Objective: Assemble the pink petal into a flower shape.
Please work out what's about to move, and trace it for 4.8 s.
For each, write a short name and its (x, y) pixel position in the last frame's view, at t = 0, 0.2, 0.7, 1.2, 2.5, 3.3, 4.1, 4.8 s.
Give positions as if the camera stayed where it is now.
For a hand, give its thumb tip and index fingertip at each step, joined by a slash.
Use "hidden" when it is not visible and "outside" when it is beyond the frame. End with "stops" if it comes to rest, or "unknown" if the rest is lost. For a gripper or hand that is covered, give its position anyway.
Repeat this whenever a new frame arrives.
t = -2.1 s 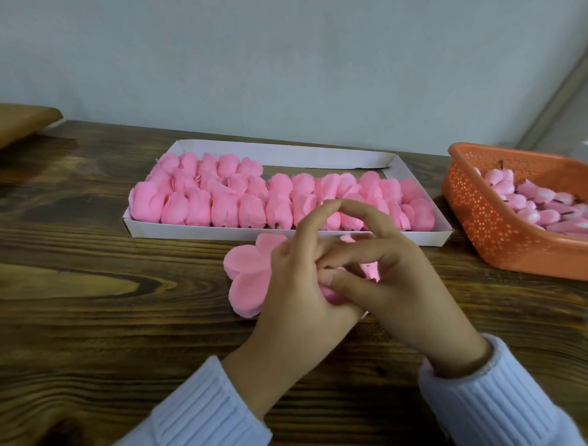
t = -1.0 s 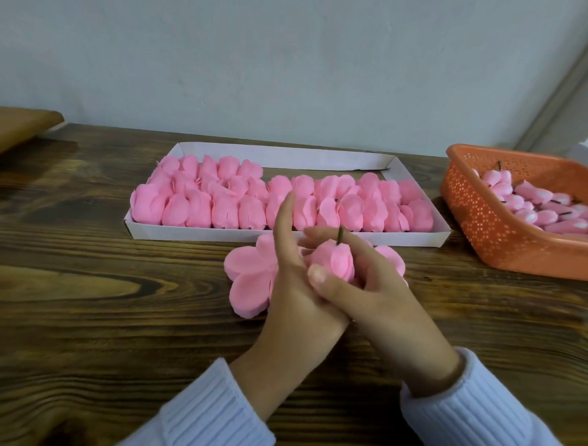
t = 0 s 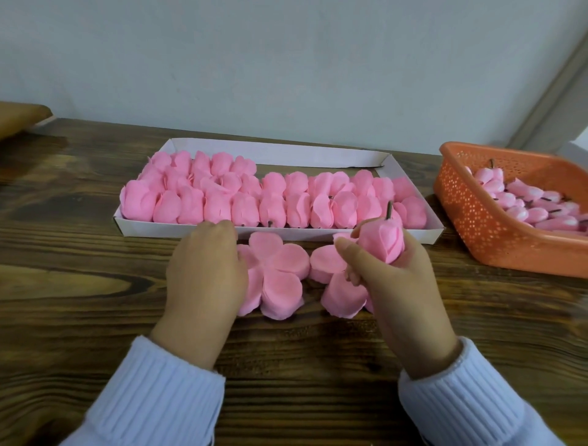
pink foam rose with short stem: (382, 240) (380, 240) (379, 241) (380, 240) (385, 244) (312, 306) (335, 276) (338, 272)
pink five-lobed petal sheet: (266, 269) (266, 269) (265, 269) (265, 269) (323, 261) (297, 246) (322, 232) (327, 231)
left hand: (230, 243)/(231, 233) (228, 244)/(229, 239) (230, 246)/(229, 237) (236, 240)/(234, 235) (330, 258)/(323, 255) (303, 234)/(298, 239) (317, 231)/(333, 232) (320, 240)/(333, 221)
right hand: (334, 241)/(348, 246) (334, 241)/(347, 250) (333, 242)/(342, 247) (335, 243)/(343, 247) (346, 243)/(353, 241) (277, 337)/(290, 350) (305, 289)/(337, 312) (312, 280)/(339, 305)

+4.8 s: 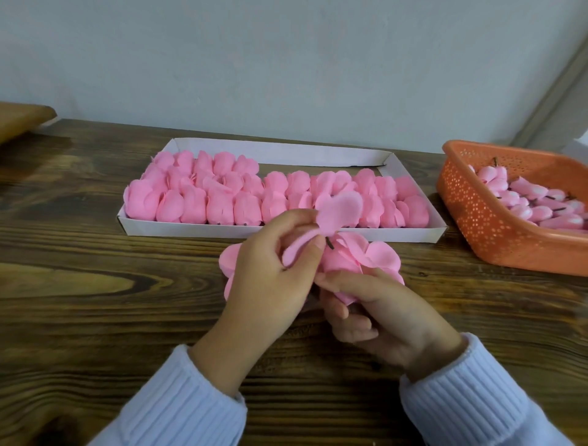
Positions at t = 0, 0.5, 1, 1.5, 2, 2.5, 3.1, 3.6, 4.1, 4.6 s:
pink foam rose with short stem: (340, 270) (329, 268) (319, 265) (306, 255) (307, 252) (322, 266) (331, 271) (334, 271) (319, 247) (308, 246)
pink five-lobed petal sheet: (329, 230) (343, 271) (322, 262) (306, 255) (307, 252) hidden hidden hidden hidden hidden
left hand: (321, 239)/(334, 219) (332, 221)/(337, 194) (297, 210)/(332, 217) (341, 245)/(328, 226) (333, 245)/(325, 230) (355, 271)/(345, 193) (366, 287)/(359, 217) (359, 295)/(330, 191) (370, 288)/(343, 205) (368, 274)/(364, 225)

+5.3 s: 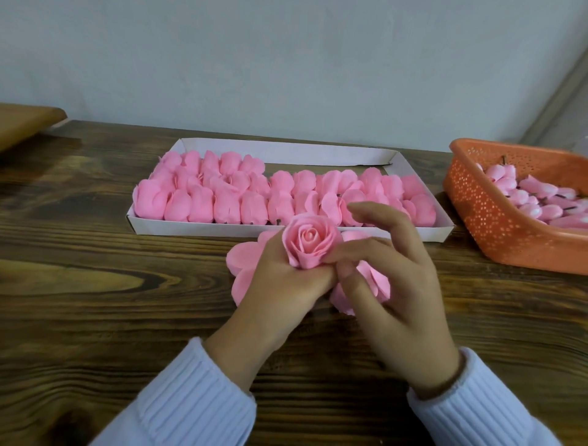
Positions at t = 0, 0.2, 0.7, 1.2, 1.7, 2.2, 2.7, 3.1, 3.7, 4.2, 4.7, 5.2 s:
pink foam rose with short stem: (310, 241) (310, 241) (325, 248) (327, 249) (327, 249) (328, 250) (322, 246) (313, 248) (311, 246) (315, 247) (329, 251) (333, 253)
left hand: (343, 265)/(358, 261) (354, 261)/(356, 258) (361, 272)/(356, 260) (362, 272)/(364, 242) (370, 267)/(351, 241) (372, 267)/(351, 245) (359, 262)/(350, 256) (367, 268)/(358, 254) (359, 253)/(352, 241) (365, 266)/(350, 227) (372, 278)/(354, 223) (372, 281)/(362, 234)
right hand: (348, 258)/(325, 251) (350, 250)/(335, 238) (350, 251)/(344, 242) (358, 259)/(343, 253) (359, 265)/(342, 254) (367, 259)/(349, 255) (370, 247)/(368, 229) (330, 261)/(325, 285) (318, 264)/(314, 286) (321, 268)/(308, 280) (361, 251)/(340, 243) (366, 266)/(353, 265)

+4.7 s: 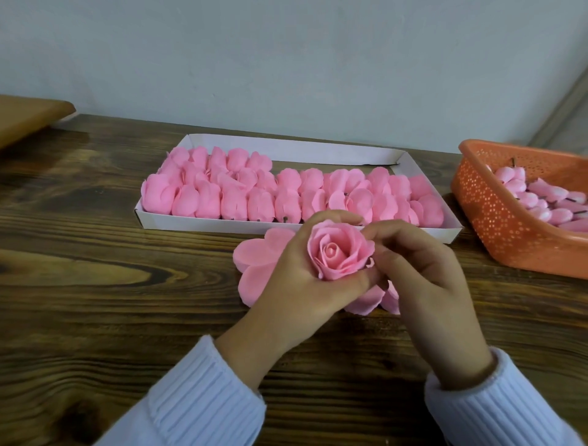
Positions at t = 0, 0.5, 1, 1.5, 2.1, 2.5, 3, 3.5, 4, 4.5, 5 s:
pink foam rose with short stem: (338, 249) (342, 252) (344, 253) (341, 251) (338, 250) (339, 252) (334, 247) (346, 253) (351, 256) (349, 259) (346, 256)
left hand: (381, 277)/(364, 222) (381, 280)/(372, 233) (380, 279)/(369, 227) (371, 280)/(365, 228) (372, 278)/(360, 228) (370, 272)/(361, 232) (373, 284)/(364, 235) (373, 290)/(382, 254) (353, 262)/(384, 267) (361, 267)/(380, 259) (388, 300)/(386, 246)
right hand: (370, 250)/(350, 242) (376, 265)/(363, 264) (368, 263)/(346, 244) (359, 256)/(348, 256) (350, 247)/(351, 257) (352, 262)/(349, 254) (366, 263)/(350, 251) (375, 261)/(365, 255) (391, 263)/(389, 261) (380, 269)/(364, 274) (394, 238)/(395, 220)

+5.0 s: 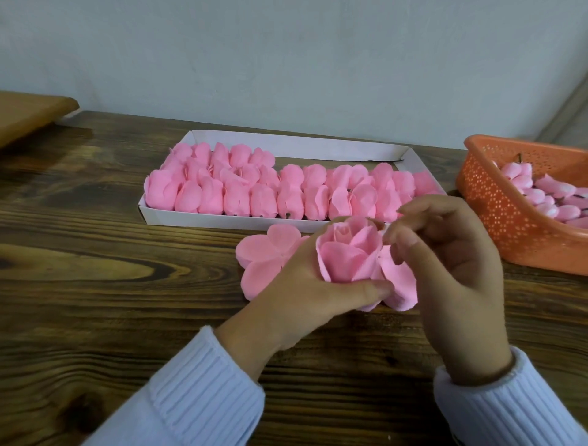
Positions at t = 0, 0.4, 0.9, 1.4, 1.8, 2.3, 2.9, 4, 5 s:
pink foam rose with short stem: (349, 251) (345, 246) (349, 249) (351, 249) (353, 249) (357, 245) (363, 249) (327, 235) (319, 239)
left hand: (391, 295)/(390, 242) (372, 276)/(371, 241) (385, 282)/(377, 229) (370, 285)/(368, 223) (365, 293)/(375, 227) (350, 246)/(376, 235) (386, 290)/(394, 234) (376, 254)/(353, 205) (372, 244)/(360, 240)
right hand: (398, 233)/(400, 215) (355, 257)/(353, 235) (355, 261)/(339, 248) (354, 260)/(345, 236) (369, 262)/(354, 251) (372, 260)/(368, 259) (366, 246)/(368, 211) (330, 267)/(334, 288) (343, 255)/(304, 237)

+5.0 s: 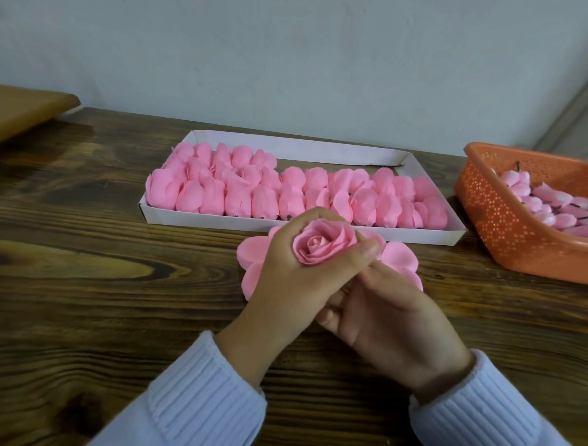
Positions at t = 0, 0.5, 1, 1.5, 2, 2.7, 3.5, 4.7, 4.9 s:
pink foam rose with short stem: (323, 242) (330, 245) (332, 251) (314, 235) (358, 266) (357, 274) (323, 239) (324, 247) (327, 246)
left hand: (377, 249)/(364, 244) (383, 256)/(374, 253) (389, 267)/(395, 257) (370, 249)/(352, 238) (399, 318)/(397, 280) (387, 296)/(417, 288) (374, 252)/(354, 251) (383, 253)/(386, 249) (386, 256)/(387, 251)
right hand: (347, 259)/(307, 240) (347, 260)/(310, 244) (343, 249)/(313, 248) (366, 257)/(357, 242) (386, 280)/(386, 274) (404, 286)/(407, 291) (336, 270)/(328, 288) (341, 257)/(310, 259) (340, 258)/(313, 265)

